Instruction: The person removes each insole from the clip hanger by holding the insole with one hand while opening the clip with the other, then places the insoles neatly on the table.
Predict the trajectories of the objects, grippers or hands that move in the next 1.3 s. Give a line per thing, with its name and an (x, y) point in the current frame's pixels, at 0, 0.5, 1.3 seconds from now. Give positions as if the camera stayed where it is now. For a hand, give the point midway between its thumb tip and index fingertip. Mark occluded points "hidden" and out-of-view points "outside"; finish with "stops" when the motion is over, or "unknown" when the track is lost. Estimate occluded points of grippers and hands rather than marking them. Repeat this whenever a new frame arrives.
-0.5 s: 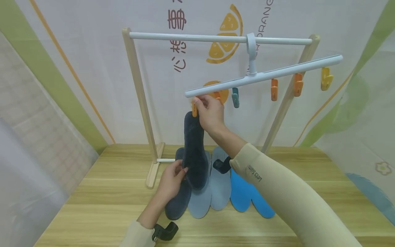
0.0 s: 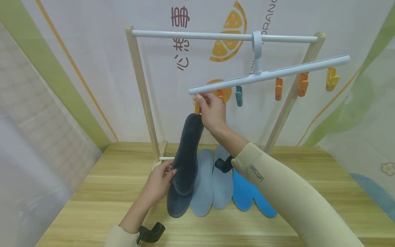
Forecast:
dark navy insole: (187, 155) (165, 170) (163, 178)
left hand: (173, 166) (155, 172) (148, 180)

